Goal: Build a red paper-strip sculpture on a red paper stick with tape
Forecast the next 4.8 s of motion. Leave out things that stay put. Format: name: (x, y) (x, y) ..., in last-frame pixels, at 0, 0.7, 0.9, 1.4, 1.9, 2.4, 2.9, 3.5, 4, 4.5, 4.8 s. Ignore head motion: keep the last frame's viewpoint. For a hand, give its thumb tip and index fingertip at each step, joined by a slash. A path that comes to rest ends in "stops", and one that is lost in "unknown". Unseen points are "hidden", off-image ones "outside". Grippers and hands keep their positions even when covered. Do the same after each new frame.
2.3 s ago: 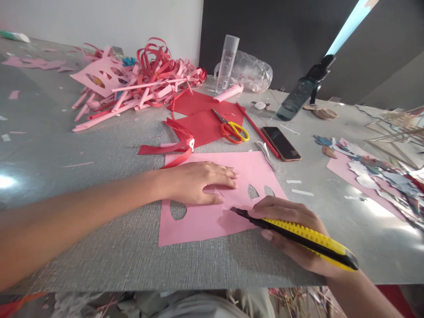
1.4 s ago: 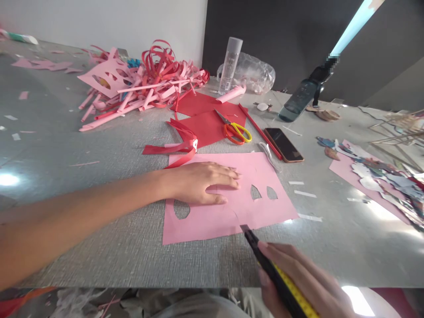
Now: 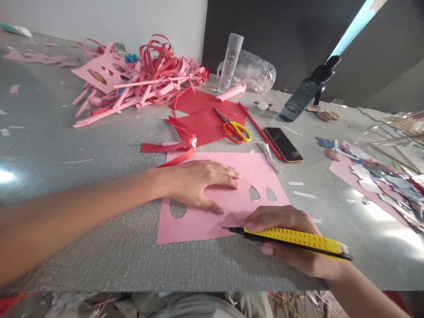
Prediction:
yellow and black utility knife: (295, 240) (304, 242) (306, 238) (325, 242) (303, 230) (280, 212) (285, 216) (297, 218) (296, 215) stops
left hand: (224, 215)/(242, 190) (223, 216)/(241, 191) (224, 217)/(242, 191) (227, 215)/(242, 191) (227, 215)/(241, 192) (220, 219)/(240, 192) (219, 219)/(239, 192) (220, 221)/(241, 191) (224, 219)/(240, 191) (231, 225)/(239, 190) (230, 225)/(238, 190)
right hand: (262, 248)/(252, 233) (270, 248)/(257, 237) (273, 247)/(261, 236) (274, 220)/(268, 210) (262, 240)/(249, 229) (260, 231)/(247, 216) (261, 234)/(248, 222) (271, 240)/(255, 228) (273, 238)/(257, 228) (275, 239)/(257, 227) (277, 235)/(259, 225)

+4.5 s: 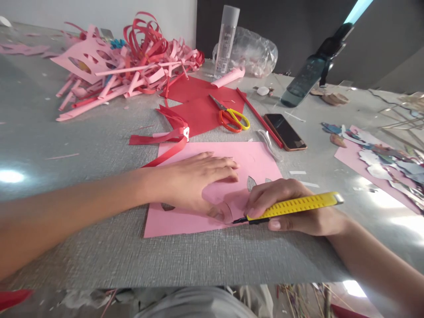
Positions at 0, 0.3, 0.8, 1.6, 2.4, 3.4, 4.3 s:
yellow and black utility knife: (293, 206) (294, 204) (307, 191) (293, 258) (260, 269) (283, 257) (279, 262)
left hand: (226, 217)/(235, 181) (224, 217)/(235, 181) (223, 217)/(235, 182) (222, 199)/(238, 182) (223, 200)/(238, 182) stops
right hand: (270, 232)/(251, 220) (273, 228)/(254, 218) (282, 210)/(265, 197) (251, 223)/(249, 221) (239, 235)/(234, 231) (248, 230)/(239, 222) (247, 232)/(235, 227)

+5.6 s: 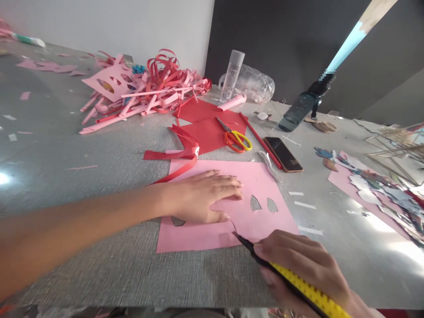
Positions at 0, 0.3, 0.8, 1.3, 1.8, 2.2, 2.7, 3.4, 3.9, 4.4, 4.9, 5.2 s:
yellow and black utility knife: (295, 283) (331, 210) (289, 218) (287, 220) (288, 220) (293, 223) (293, 227) (302, 225) (294, 223) stops
right hand: (271, 266)/(258, 255) (303, 211)/(290, 194) (253, 210)/(254, 225) (250, 211)/(249, 225) (247, 215)/(250, 230) (248, 215)/(251, 231) (245, 219)/(248, 233) (255, 213)/(256, 230) stops

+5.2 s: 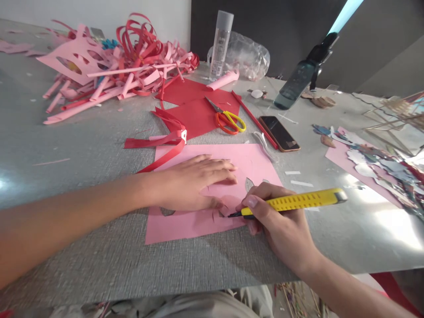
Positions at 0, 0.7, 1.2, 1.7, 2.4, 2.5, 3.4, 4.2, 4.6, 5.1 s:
yellow and black utility knife: (291, 202) (292, 203) (302, 203) (301, 202) (298, 206) (298, 205) (302, 208) (301, 202) (297, 207) (292, 201)
left hand: (226, 203)/(235, 181) (227, 202)/(236, 181) (228, 204)/(235, 182) (225, 217)/(235, 184) (228, 217)/(234, 184) (228, 217)/(234, 184) (225, 216)/(234, 184) (224, 210)/(234, 183) (223, 201)/(237, 180) (229, 207)/(236, 182)
right hand: (246, 196)/(249, 215) (244, 197)/(248, 214) (256, 189)/(259, 214) (254, 194)/(254, 214) (246, 202)/(249, 219) (249, 202)/(251, 219) (250, 206)/(255, 222) (252, 196)/(252, 213) (243, 199)/(243, 214) (244, 196)/(246, 215)

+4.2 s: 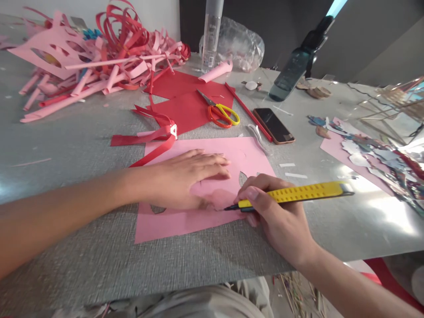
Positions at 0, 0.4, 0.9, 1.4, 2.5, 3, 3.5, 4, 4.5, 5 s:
yellow and black utility knife: (293, 194) (288, 199) (284, 194) (290, 188) (283, 187) (290, 186) (290, 188) (287, 187) (290, 185) (290, 184)
left hand: (217, 205)/(228, 177) (216, 196)/(230, 174) (222, 202)/(230, 177) (220, 205)/(228, 178) (217, 187)/(230, 175) (216, 224)/(224, 206) (219, 228)/(224, 212) (223, 215)/(220, 217) (222, 203)/(221, 211) (222, 204)/(219, 209)
right hand: (244, 190)/(245, 207) (234, 193)/(235, 208) (235, 191)/(238, 209) (247, 180)/(248, 199) (241, 184)/(244, 199) (247, 179)/(248, 196) (243, 187)/(248, 205) (242, 187)/(247, 202) (245, 183)/(251, 199) (247, 183)/(251, 197)

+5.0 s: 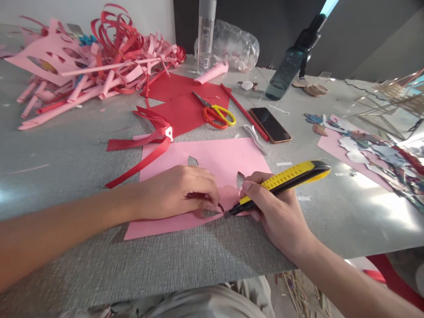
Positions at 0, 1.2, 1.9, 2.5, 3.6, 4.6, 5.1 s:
yellow and black utility knife: (280, 184) (227, 166) (215, 161) stops
small pink paper petal cutout: (216, 206) (206, 155) (244, 133) (225, 176) (250, 128) (247, 145) (250, 142)
left hand: (217, 205)/(215, 210) (206, 158)/(214, 140) (187, 120)/(193, 119) (224, 170)/(222, 182) (205, 168)/(214, 169) (142, 139)/(149, 132) (147, 136)/(150, 132)
right hand: (242, 183)/(246, 197) (223, 154)/(209, 154) (243, 134)/(242, 139) (223, 173)/(229, 168) (257, 125)/(256, 135) (275, 134)/(265, 133) (264, 148)/(256, 148)

